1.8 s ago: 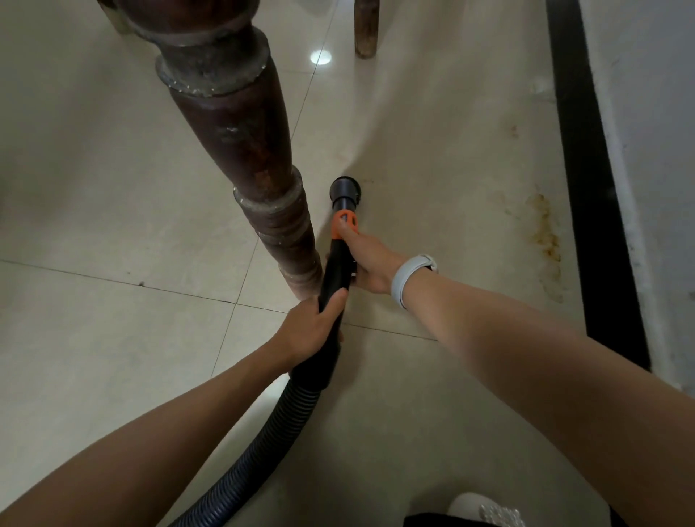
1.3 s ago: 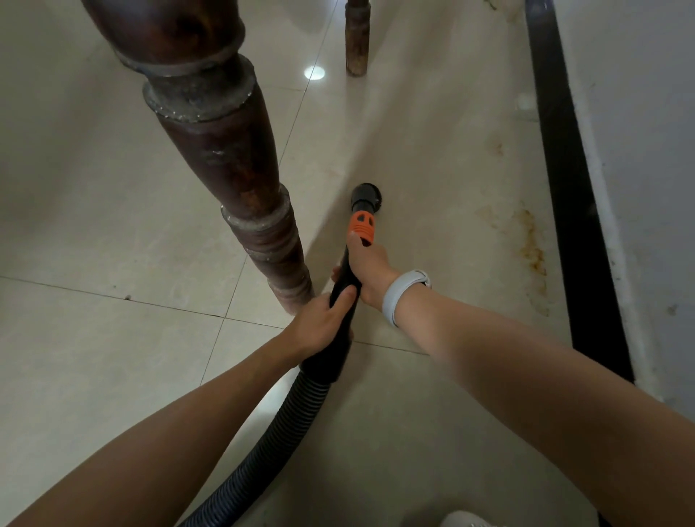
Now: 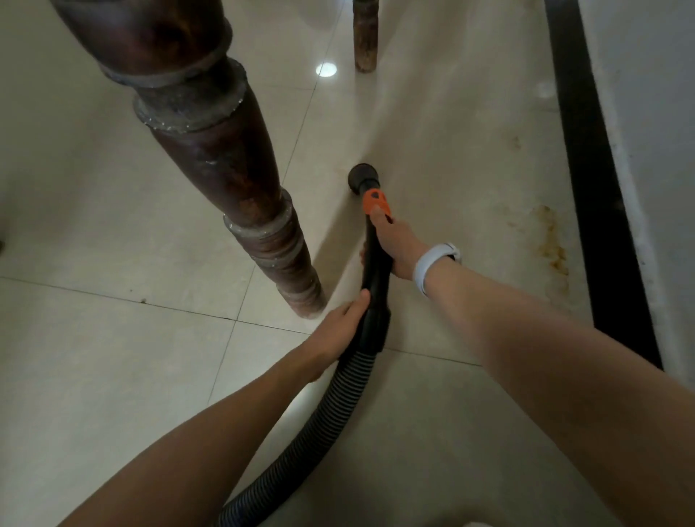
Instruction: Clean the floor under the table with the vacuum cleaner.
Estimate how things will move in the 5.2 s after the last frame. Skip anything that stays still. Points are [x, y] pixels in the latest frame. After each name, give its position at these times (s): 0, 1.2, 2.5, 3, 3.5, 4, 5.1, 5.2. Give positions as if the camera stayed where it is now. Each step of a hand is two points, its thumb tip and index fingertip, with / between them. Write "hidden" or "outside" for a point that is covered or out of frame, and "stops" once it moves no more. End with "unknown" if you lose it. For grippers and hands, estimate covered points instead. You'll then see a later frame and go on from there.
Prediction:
black vacuum hose wand with orange collar and round nozzle: [378, 223] [327, 191] [469, 493] [425, 431] outside outside outside outside
left hand: [369, 288]/[381, 308] [338, 277]/[344, 304] outside outside/[320, 520] outside outside outside outside
right hand: [368, 205]/[366, 231] [311, 201]/[319, 210] [459, 449]/[465, 454] [413, 387]/[432, 390] [334, 449]/[334, 467] outside outside outside

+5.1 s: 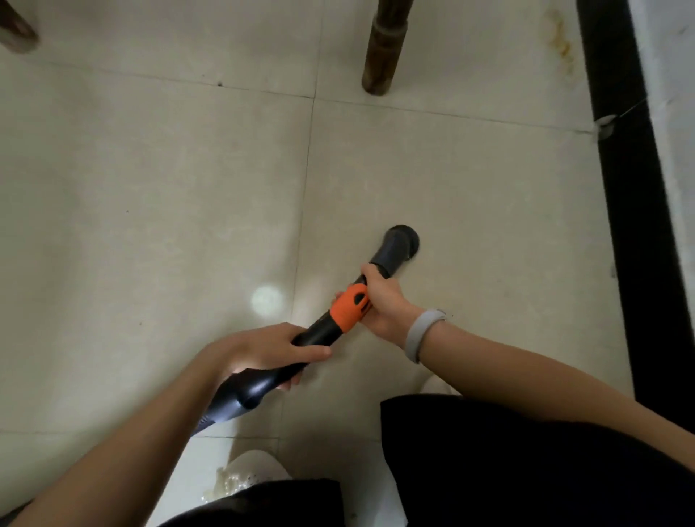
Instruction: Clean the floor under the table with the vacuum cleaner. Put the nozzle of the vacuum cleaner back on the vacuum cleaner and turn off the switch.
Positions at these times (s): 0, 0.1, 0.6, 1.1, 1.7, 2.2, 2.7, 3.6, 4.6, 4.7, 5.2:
black vacuum hose wand with orange collar and round nozzle: [342, 315] [364, 318] [364, 312] [398, 285] [312, 292] [107, 281] [36, 284] hidden hidden hidden hidden
left hand: [337, 365]/[314, 371] [355, 349]/[335, 357] [357, 321]/[326, 334] [393, 297]/[365, 308] [307, 314]/[289, 337] [124, 289]/[135, 325] [49, 286]/[68, 337] unknown
right hand: [353, 269]/[355, 281] [382, 275]/[380, 288] [400, 282]/[390, 292] [428, 248]/[427, 259] [321, 241]/[322, 258] [182, 250]/[184, 259] [84, 245]/[101, 254] unknown

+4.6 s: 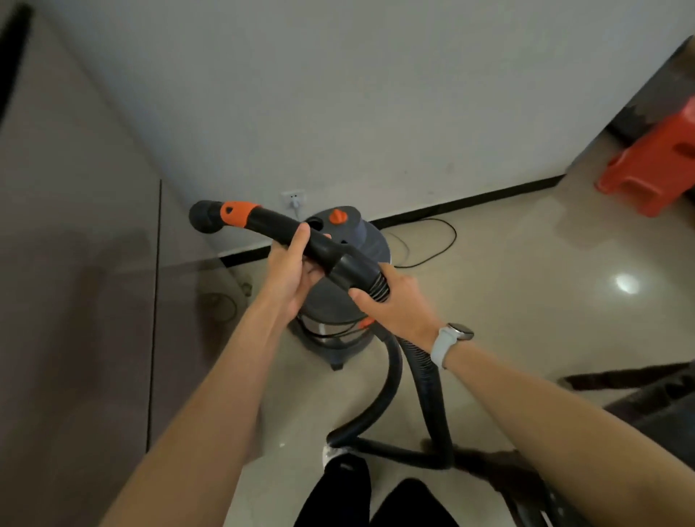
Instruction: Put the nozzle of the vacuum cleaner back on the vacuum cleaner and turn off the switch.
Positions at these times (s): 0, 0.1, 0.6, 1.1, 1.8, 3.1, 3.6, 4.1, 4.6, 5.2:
black vacuum hose wand with orange collar and round nozzle: [269, 224] [259, 197] [254, 166] [278, 225] [278, 262] [320, 281] [372, 271] [360, 246] [324, 184] [364, 292]
gray canister vacuum cleaner with orange knobs: [340, 288] [340, 288] [340, 288] [340, 288] [343, 273] [336, 272] stops
left hand: [306, 226]/[308, 226] [298, 197]/[300, 203] [290, 168]/[286, 170] [307, 219]/[301, 222] [309, 250]/[302, 254] [315, 262]/[293, 291] [361, 214]/[345, 221] [337, 164]/[319, 171] [252, 90]/[240, 95] [268, 328]/[274, 341]
right hand: [347, 289]/[362, 272] [340, 256]/[355, 247] [346, 187]/[343, 195] [326, 211]/[340, 214] [292, 237]/[302, 232] [368, 242]/[356, 241] [360, 204]/[343, 198] [333, 122]/[317, 108] [203, 33]/outside [373, 297]/[337, 307]

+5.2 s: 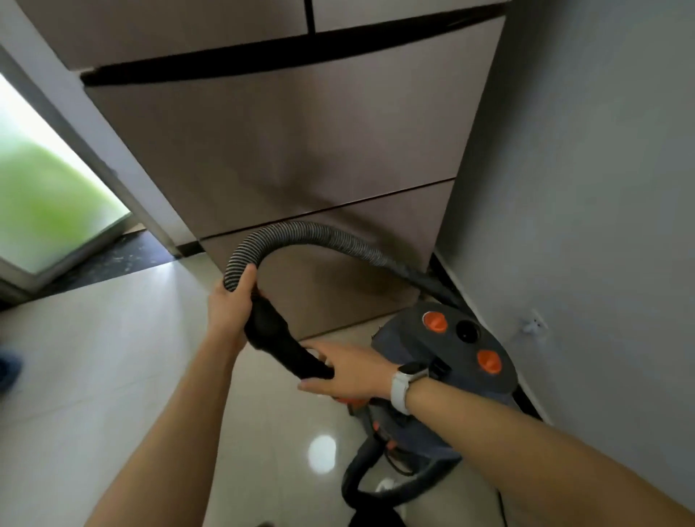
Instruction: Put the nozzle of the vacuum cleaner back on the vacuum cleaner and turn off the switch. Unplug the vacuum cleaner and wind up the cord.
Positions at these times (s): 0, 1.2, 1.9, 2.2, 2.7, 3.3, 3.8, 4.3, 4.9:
black vacuum hose wand with orange collar and round nozzle: [317, 372] outside outside outside [548, 482] [527, 424] [497, 446] [443, 448] [443, 448]
gray canister vacuum cleaner with orange knobs: [440, 375] [440, 375] [440, 375] [440, 375] [440, 375] [440, 375] [440, 375] [425, 369] [419, 349]
left hand: [253, 264]/[255, 278] outside outside outside/[410, 494] [447, 511]/[392, 475] [467, 488]/[409, 462] [464, 480]/[409, 454] [433, 461]/[391, 430] [450, 463]/[424, 434]
right hand: [300, 377]/[300, 342] outside outside outside [538, 505]/[530, 483] [552, 482]/[544, 455] [520, 455]/[525, 407] [471, 441]/[483, 392] [472, 445]/[481, 404]

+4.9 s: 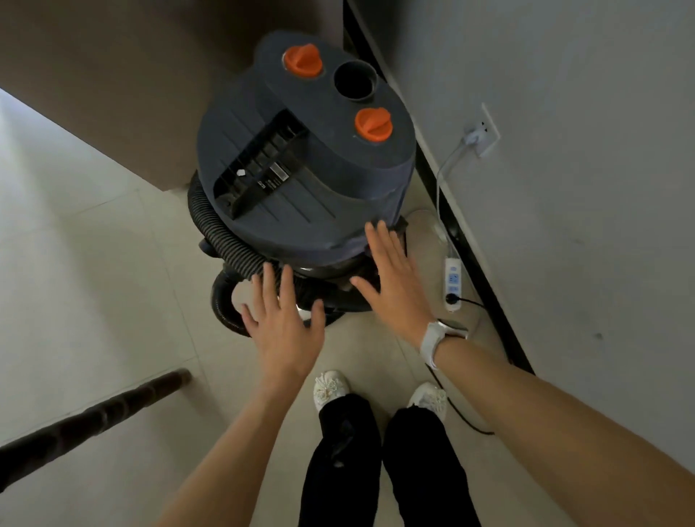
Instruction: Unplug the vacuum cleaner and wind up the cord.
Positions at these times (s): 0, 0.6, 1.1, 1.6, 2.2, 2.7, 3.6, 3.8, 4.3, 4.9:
gray canister vacuum cleaner with orange knobs: [306, 161] [318, 188] stops
black power cord with plug: [462, 301] [462, 301] [463, 303] [481, 296] [636, 353] hidden hidden hidden hidden outside
left hand: [317, 298]/[287, 267] [439, 316]/[435, 293] [454, 307]/[455, 282] [453, 310]/[452, 286] [549, 324]/[546, 322] unknown
right hand: [350, 275]/[367, 220] [461, 308]/[466, 296] [458, 296]/[461, 299] [482, 288]/[482, 290] [573, 331]/[568, 343] unknown

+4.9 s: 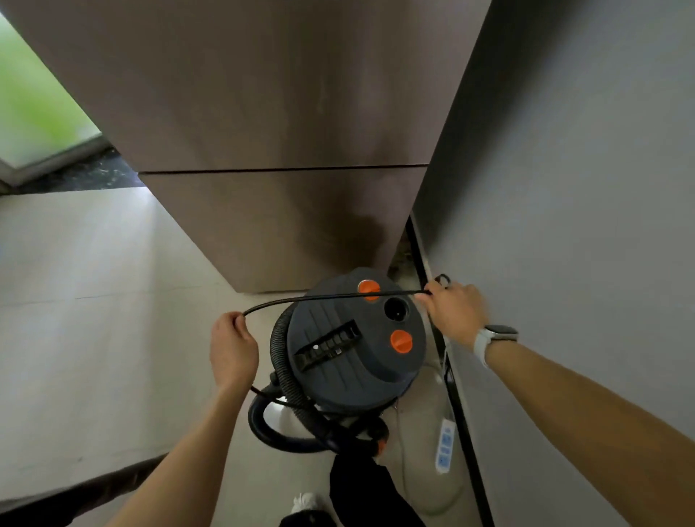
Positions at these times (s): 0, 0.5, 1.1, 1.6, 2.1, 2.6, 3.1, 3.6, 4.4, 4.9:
black power cord with plug: [369, 294] [351, 266] [407, 280] [439, 303] [401, 283] [416, 296] [456, 359] [438, 412] [351, 379] [361, 379]
left hand: [235, 316]/[238, 316] [276, 302]/[268, 300] [376, 317]/[360, 285] [359, 307]/[344, 281] [310, 309]/[297, 300] [377, 317]/[365, 287] [377, 319]/[366, 288] [356, 359]/[345, 325] [313, 403]/[309, 361] [325, 383]/[321, 348]
right hand: [417, 292]/[429, 290] [389, 279]/[391, 273] [409, 281]/[410, 284] [442, 306]/[439, 318] [403, 282]/[402, 280] [419, 297]/[416, 298] [468, 375]/[467, 386] [442, 426]/[432, 417] [359, 382]/[355, 383] [365, 385]/[397, 380]

